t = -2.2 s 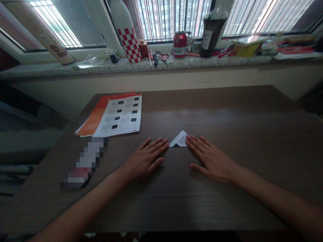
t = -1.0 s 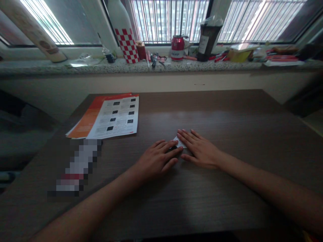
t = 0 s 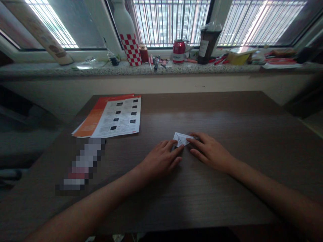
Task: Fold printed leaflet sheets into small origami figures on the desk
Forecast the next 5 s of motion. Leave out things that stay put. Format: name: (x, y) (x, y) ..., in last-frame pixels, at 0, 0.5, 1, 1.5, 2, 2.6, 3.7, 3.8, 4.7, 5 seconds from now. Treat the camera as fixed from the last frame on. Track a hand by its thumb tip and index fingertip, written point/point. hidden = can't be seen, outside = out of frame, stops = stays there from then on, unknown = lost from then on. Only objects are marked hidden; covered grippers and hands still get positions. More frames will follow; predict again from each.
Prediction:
folded leaflet paper boat: (181, 140) (181, 140) (180, 142) (181, 140) (181, 141) (183, 142) (181, 146) stops
left hand: (181, 159)/(184, 146) (180, 152)/(182, 146) (181, 149)/(181, 142) (181, 147)/(180, 139) (180, 144)/(179, 138) (180, 144)/(181, 135) (171, 148)/(184, 141) (169, 147)/(183, 142) (172, 155)/(184, 149) (176, 160)/(185, 150)
right hand: (192, 151)/(186, 140) (192, 152)/(185, 141) (193, 151)/(185, 141) (193, 153)/(184, 142) (193, 154)/(183, 141) (192, 146)/(189, 142) (191, 147)/(184, 142) (191, 148)/(184, 143) (191, 151)/(181, 147) (192, 153)/(182, 147)

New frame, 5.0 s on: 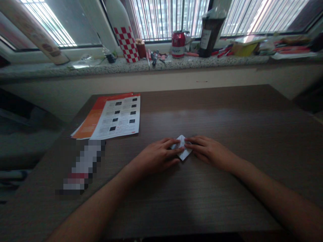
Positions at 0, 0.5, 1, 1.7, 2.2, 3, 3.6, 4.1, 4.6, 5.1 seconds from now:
left hand: (177, 161)/(187, 150) (178, 168)/(190, 156) (181, 172)/(191, 159) (182, 174)/(191, 157) (183, 177)/(191, 161) (180, 177)/(191, 163) (181, 173)/(190, 162) (180, 155)/(184, 145) (183, 141)/(183, 141) (184, 143)/(182, 146)
right hand: (194, 153)/(183, 147) (196, 152)/(186, 147) (195, 153)/(186, 147) (189, 156)/(180, 139) (189, 152)/(180, 139) (189, 154)/(179, 141) (190, 150)/(184, 134) (188, 149)/(185, 138) (188, 147)/(187, 138) (189, 143)/(190, 148)

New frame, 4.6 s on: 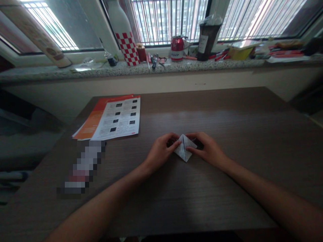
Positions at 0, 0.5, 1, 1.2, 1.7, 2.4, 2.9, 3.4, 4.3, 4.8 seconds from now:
folded leaflet paper boat: (185, 148) (185, 150) (185, 149) (185, 149) (185, 148) (182, 136) (183, 137) (183, 140) stops
left hand: (182, 141)/(182, 142) (183, 144)/(181, 146) (183, 143)/(180, 147) (183, 143)/(180, 147) (183, 142)/(179, 146) (166, 131)/(164, 133) (165, 136)/(164, 137) (170, 142)/(169, 139) (167, 139)/(166, 138) (171, 147)/(179, 139)
right hand: (187, 148)/(186, 138) (188, 144)/(189, 148) (189, 143)/(191, 148) (189, 143)/(190, 147) (189, 142)/(190, 147) (198, 132)/(198, 135) (201, 135)/(200, 135) (199, 139)/(198, 136) (196, 137)/(195, 136) (196, 141)/(191, 140)

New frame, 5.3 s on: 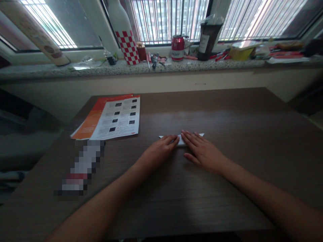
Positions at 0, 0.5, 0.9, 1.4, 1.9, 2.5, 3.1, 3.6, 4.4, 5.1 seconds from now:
left hand: (169, 145)/(180, 140) (180, 160)/(182, 143) (181, 165)/(183, 144) (181, 166)/(184, 145) (180, 169)/(184, 147) (179, 164)/(184, 147) (178, 163)/(184, 146) (174, 160)/(180, 145) (178, 150)/(179, 144) (176, 142)/(177, 140)
right hand: (184, 156)/(180, 134) (183, 161)/(180, 137) (184, 161)/(180, 137) (183, 160)/(180, 136) (193, 151)/(192, 131) (193, 149)/(190, 131) (188, 162)/(182, 140) (189, 159)/(183, 139) (188, 149)/(182, 145) (191, 149)/(188, 149)

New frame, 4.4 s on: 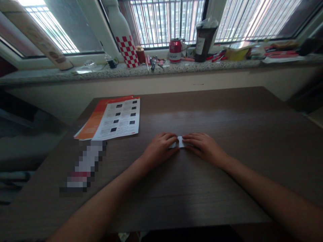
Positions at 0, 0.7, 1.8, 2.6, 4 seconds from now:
folded leaflet paper boat: (180, 142) (180, 136) (186, 131) (185, 136) (186, 137)
left hand: (178, 148)/(179, 143) (175, 141)/(176, 139) (183, 145)/(186, 137) stops
right hand: (187, 147)/(181, 143) (189, 147)/(187, 147) (186, 143)/(181, 134) (187, 143)/(183, 135) (188, 145)/(188, 134)

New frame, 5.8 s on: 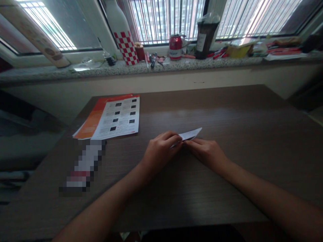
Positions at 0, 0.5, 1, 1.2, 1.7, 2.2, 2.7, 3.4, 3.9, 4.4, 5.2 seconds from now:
folded leaflet paper boat: (185, 136) (183, 141) (184, 135) (184, 135) (181, 134) (182, 137) (183, 138) (184, 139) (192, 119) (215, 108) (212, 112)
left hand: (180, 143)/(182, 142) (174, 139)/(174, 142) (179, 144)/(178, 135) (178, 145)/(178, 133) (175, 144)/(173, 133) (174, 145)/(179, 142) (174, 146)/(177, 143) (173, 145)/(175, 145) (167, 138)/(171, 127) (170, 142)/(172, 134) (169, 142)/(172, 137)
right hand: (189, 149)/(181, 145) (187, 151)/(180, 150) (190, 146)/(186, 146) (190, 145)/(186, 144) (193, 149)/(187, 143) (192, 144)/(186, 136) (192, 145)/(187, 140) (194, 145)/(189, 139) (207, 128)/(205, 127) (225, 114)/(226, 114) (224, 115)/(225, 110)

